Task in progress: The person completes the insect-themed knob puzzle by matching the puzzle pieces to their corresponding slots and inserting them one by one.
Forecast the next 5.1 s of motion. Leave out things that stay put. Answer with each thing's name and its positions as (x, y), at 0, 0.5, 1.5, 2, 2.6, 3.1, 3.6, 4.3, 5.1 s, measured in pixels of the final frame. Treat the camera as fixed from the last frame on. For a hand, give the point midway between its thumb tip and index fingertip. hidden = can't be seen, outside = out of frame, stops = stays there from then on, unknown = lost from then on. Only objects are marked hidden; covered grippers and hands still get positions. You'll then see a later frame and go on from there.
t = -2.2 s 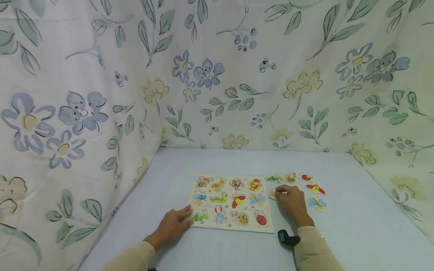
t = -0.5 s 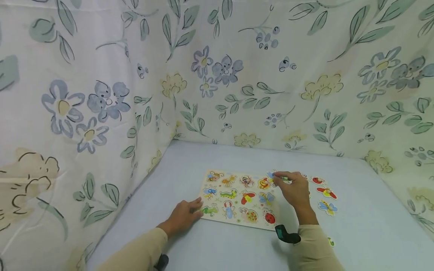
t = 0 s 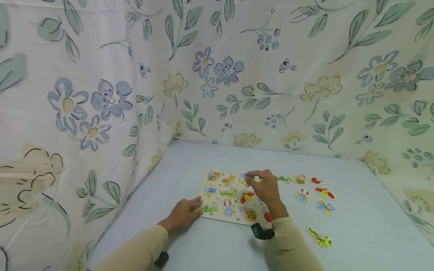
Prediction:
small blue fly puzzle piece: (244, 179) (225, 181) (208, 190) (207, 191) (208, 189) stops
right hand: (246, 178) (227, 180) (208, 189) (206, 191) (207, 189) (219, 183) (237, 183) (281, 193) (319, 220)

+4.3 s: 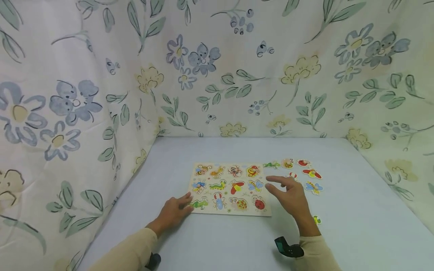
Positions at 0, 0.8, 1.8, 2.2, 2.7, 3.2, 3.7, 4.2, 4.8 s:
green caterpillar puzzle piece: (317, 220) (317, 220) (307, 214) (306, 209) (293, 197) (274, 185) (255, 177) (235, 175) (219, 177)
right hand: (267, 182) (307, 203) (308, 213) (306, 206) (292, 195) (272, 182) (254, 174) (235, 173) (218, 176)

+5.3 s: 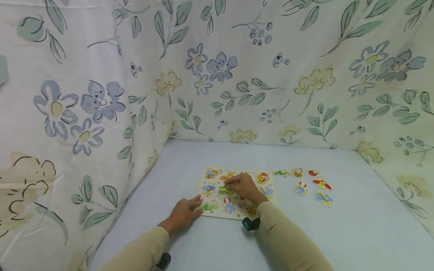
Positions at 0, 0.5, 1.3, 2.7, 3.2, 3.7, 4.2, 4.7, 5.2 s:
red-winged firefly puzzle piece: (322, 184) (322, 184) (322, 184) (322, 184) (322, 184) (322, 184) (322, 182) (324, 180) (312, 174)
right hand: (225, 186) (225, 189) (225, 190) (297, 169) (320, 173) (327, 177) (326, 179) (326, 178) (312, 169)

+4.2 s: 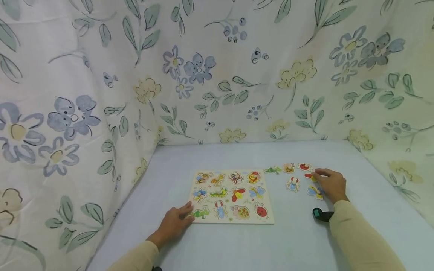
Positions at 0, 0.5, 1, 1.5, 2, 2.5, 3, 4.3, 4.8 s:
red-winged firefly puzzle piece: (312, 177) (313, 175) (299, 169) (275, 171) (251, 177) (235, 187) (233, 191) (236, 194) (237, 193)
right hand: (316, 173) (316, 172) (300, 164) (274, 166) (250, 172) (234, 181) (232, 186) (233, 192) (237, 186)

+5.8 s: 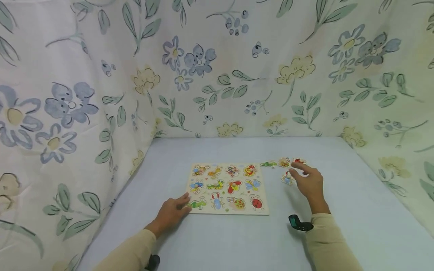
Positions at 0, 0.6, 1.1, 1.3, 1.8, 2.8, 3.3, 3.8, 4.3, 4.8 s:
blue and yellow dragonfly puzzle piece: (309, 187) (309, 187) (308, 185) (308, 185) (306, 179) (268, 174) (250, 180) (251, 185) stops
right hand: (293, 167) (313, 178) (313, 184) (313, 185) (310, 179) (271, 173) (253, 177) (252, 182) (252, 184) (251, 186)

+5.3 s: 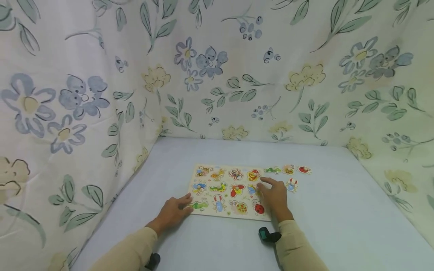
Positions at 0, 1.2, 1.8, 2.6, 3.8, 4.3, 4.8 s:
green grasshopper puzzle piece: (273, 170) (273, 170) (270, 171) (272, 172) (232, 181) (208, 190) (197, 204)
right hand: (260, 183) (276, 168) (274, 170) (275, 171) (235, 181) (210, 190) (198, 201)

